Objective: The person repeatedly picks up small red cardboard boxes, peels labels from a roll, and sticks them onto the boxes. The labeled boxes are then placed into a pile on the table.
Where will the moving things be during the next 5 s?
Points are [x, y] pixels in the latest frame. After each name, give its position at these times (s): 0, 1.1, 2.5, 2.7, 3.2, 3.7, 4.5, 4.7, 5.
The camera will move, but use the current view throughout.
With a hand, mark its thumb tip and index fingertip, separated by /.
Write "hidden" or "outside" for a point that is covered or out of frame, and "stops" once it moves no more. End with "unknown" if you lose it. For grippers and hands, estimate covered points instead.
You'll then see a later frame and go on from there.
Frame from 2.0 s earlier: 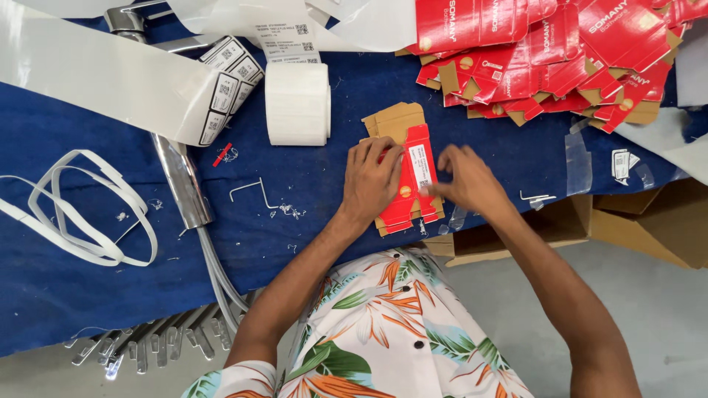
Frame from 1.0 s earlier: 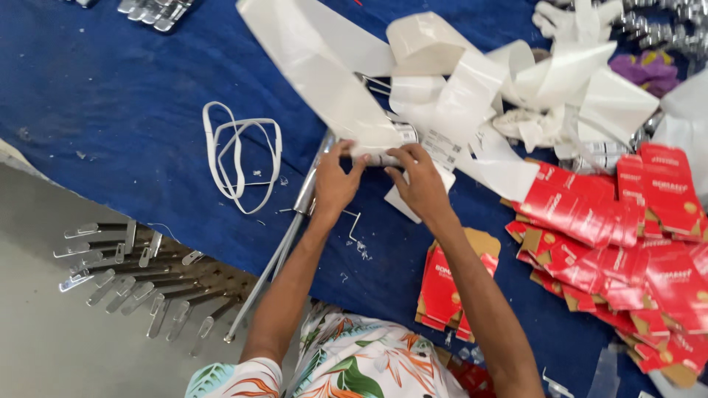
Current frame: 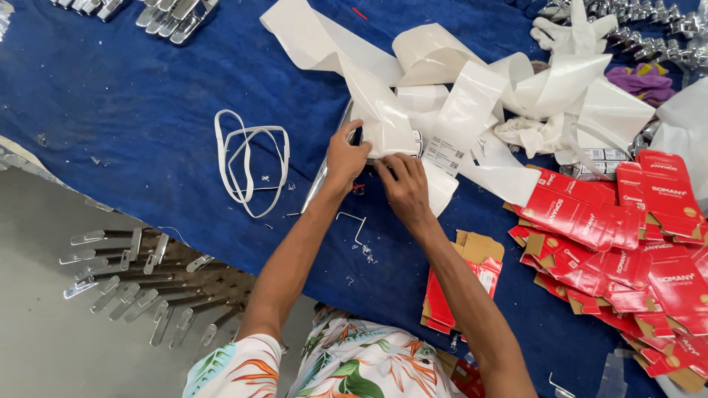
white label roll: [439, 190] [439, 190] [439, 190] [439, 190] [439, 190] [439, 190] [422, 182] [419, 189] [419, 189]
flat red cardboard box: [456, 285] [456, 285] [539, 321] outside hidden hidden hidden hidden hidden
flat red cardboard box: hidden hidden [458, 282] [458, 282] [458, 282] [458, 282] [458, 282] [458, 282] [466, 298]
left hand: [368, 143]/[360, 120] [421, 191]/[414, 174] [556, 319]/[579, 312] [566, 331]/[573, 318] [388, 159]/[346, 134] [439, 124]/[428, 90] [446, 103]/[447, 103] [442, 106]/[428, 95] [481, 266]/[485, 253]
right hand: [382, 171]/[378, 159] [512, 238]/[512, 233] [543, 349]/[554, 333] outside [643, 387]/[649, 384] [451, 143]/[455, 132] [452, 144]/[454, 140] [513, 201]/[525, 193] [500, 287]/[515, 282]

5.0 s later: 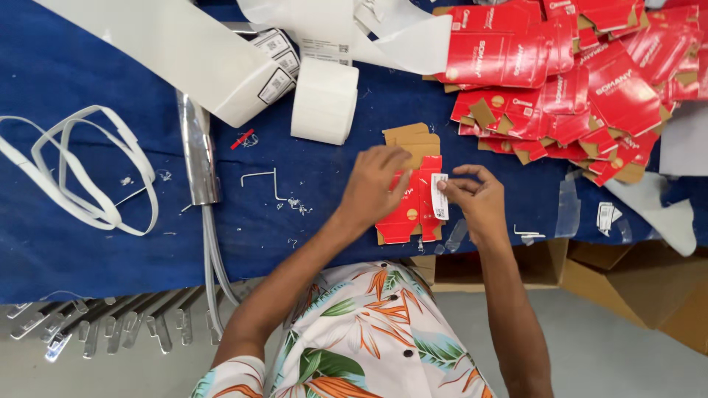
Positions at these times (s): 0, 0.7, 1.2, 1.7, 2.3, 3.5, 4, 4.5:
roll of black-bordered QR labels: [269, 69] [269, 69] [236, 66] [244, 71] [250, 57] [250, 57] [250, 57] [237, 40]
flat red cardboard box: [412, 199] [413, 178] [398, 188] [398, 188] [398, 188] [442, 185] [548, 269] hidden
left hand: [409, 173]/[409, 156] [385, 161]/[382, 140] [238, 79]/[155, 48] [224, 74]/[207, 48] [388, 159]/[384, 144] [450, 181]/[462, 163] [375, 138]/[373, 126] [213, 55]/[186, 35]
right hand: [438, 182]/[453, 167] [423, 222]/[447, 189] [290, 117]/[286, 90] [243, 94]/[230, 82] [434, 130]/[436, 121] [490, 171]/[475, 161] [532, 287]/[535, 283] [464, 103]/[473, 100]

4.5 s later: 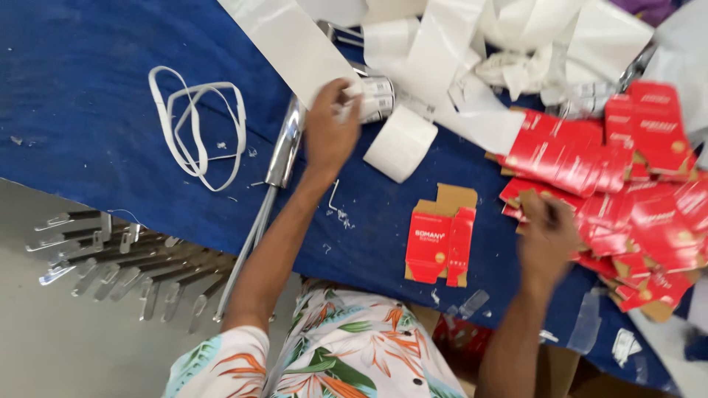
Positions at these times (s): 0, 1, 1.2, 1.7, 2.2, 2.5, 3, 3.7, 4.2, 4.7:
white label roll: [400, 144] [396, 152] [389, 153] [338, 204] stops
roll of black-bordered QR labels: [371, 99] [362, 90] [362, 90] [362, 90] [362, 90] [362, 90] [336, 96] [327, 88] [364, 103] [364, 103]
flat red cardboard box: [440, 241] [440, 241] [440, 241] [441, 244] [446, 231] [426, 243] [426, 243] [426, 243] [426, 243] [433, 228]
left hand: [360, 102]/[347, 84] [439, 48]/[428, 55] [422, 42]/[400, 34] [442, 230]/[448, 217] [439, 230]/[447, 216] [331, 138]/[326, 135] [322, 81]/[320, 90] [317, 57]/[321, 77] [329, 60]/[299, 37] [464, 245]/[463, 211]
right hand: [532, 201]/[539, 202] [424, 101]/[428, 96] [484, 160]/[495, 154] [464, 225]/[479, 231] [458, 271]/[486, 248] [441, 218]/[460, 203] [339, 124]/[336, 102] [329, 99]/[326, 80] [412, 144]/[417, 133] [494, 209]/[504, 194]

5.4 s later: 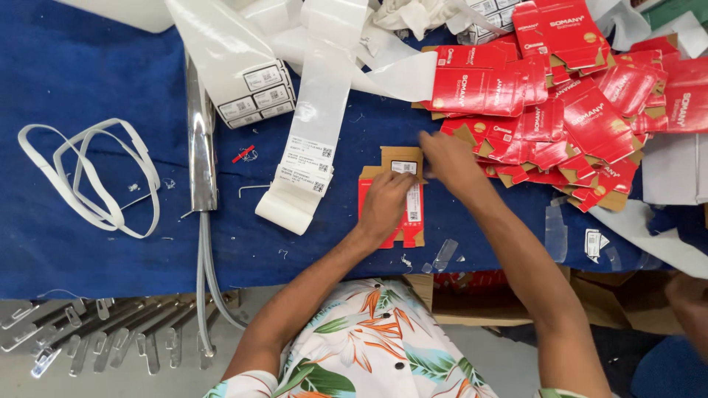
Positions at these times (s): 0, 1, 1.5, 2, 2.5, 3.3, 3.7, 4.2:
stack of flat red boxes: [485, 81] [485, 81] [483, 83] [515, 121] [495, 109] [418, 154] [426, 157] [413, 215]
flat red cardboard box: [570, 30] [570, 30] [570, 30] [570, 30] [570, 30] [614, 10] [488, 170] [421, 209]
left hand: [403, 191]/[417, 177] [438, 155]/[433, 125] [400, 170]/[394, 153] [473, 171]/[484, 116] [446, 141]/[444, 126] [399, 181]/[406, 165] [403, 170]/[412, 161] [414, 214]/[410, 190]
right hand: [424, 171]/[425, 142] [556, 228]/[572, 221] [470, 93]/[455, 67] [513, 150]/[496, 122] [628, 101]/[650, 87] [623, 49]/[644, 24] [500, 202]/[529, 178] [428, 210]/[436, 191]

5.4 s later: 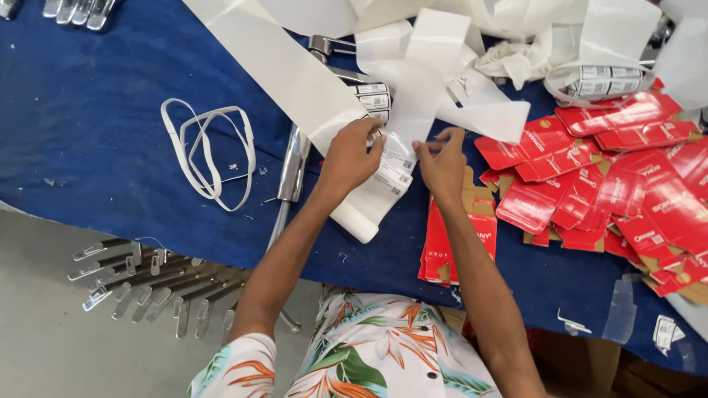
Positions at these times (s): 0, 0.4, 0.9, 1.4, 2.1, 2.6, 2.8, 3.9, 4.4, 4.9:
roll of black-bordered QR labels: [368, 105] [368, 105] [368, 105] [368, 105] [368, 105] [368, 105] [368, 105] [356, 111] stops
flat red cardboard box: [465, 238] [465, 238] [465, 238] [465, 238] [465, 238] [478, 246] [475, 247] [455, 239] stops
left hand: [383, 138]/[379, 121] [388, 145]/[383, 130] [412, 129]/[394, 107] [400, 90]/[401, 108] [416, 109]/[402, 84] [455, 207]/[469, 197] [458, 214]/[470, 197] [344, 103]/[342, 98] [348, 83]/[352, 88] [349, 88]/[306, 71]
right hand: [412, 144]/[437, 140] [429, 144]/[455, 136] [450, 119]/[472, 100] [401, 119]/[404, 102] [509, 209]/[522, 191] [461, 231]/[477, 229] [463, 225]/[489, 219] [376, 115]/[371, 99] [354, 109]/[351, 92] [441, 138]/[449, 118]

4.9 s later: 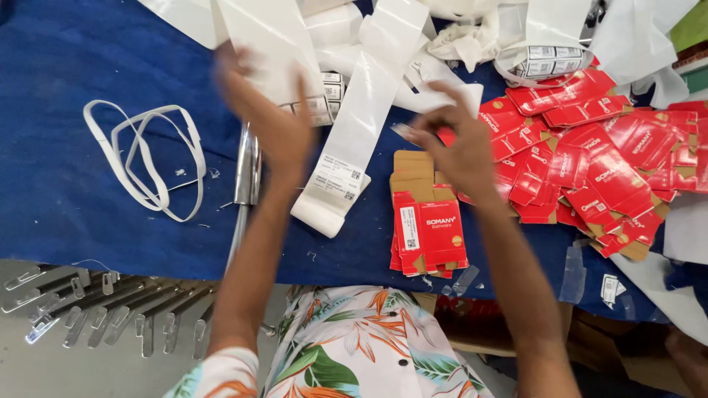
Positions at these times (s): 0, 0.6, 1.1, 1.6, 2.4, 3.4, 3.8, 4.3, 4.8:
flat red cardboard box: [428, 222] [430, 216] [433, 228] [469, 242] hidden hidden hidden hidden hidden
left hand: [307, 81]/[254, 64] [426, 216]/[420, 196] [405, 222]/[409, 202] [440, 221]/[451, 205] [327, 153]/[318, 154] [343, 141]/[334, 159] [361, 131]/[348, 112] [412, 204]/[418, 198] [412, 198]/[412, 196]
right hand: [411, 133]/[418, 112] [423, 171]/[424, 155] [413, 194]/[418, 160] [492, 245]/[506, 226] [585, 259]/[586, 254] [348, 169]/[347, 157] [440, 182]/[449, 171] [422, 216]/[444, 213] [437, 258]/[451, 204]

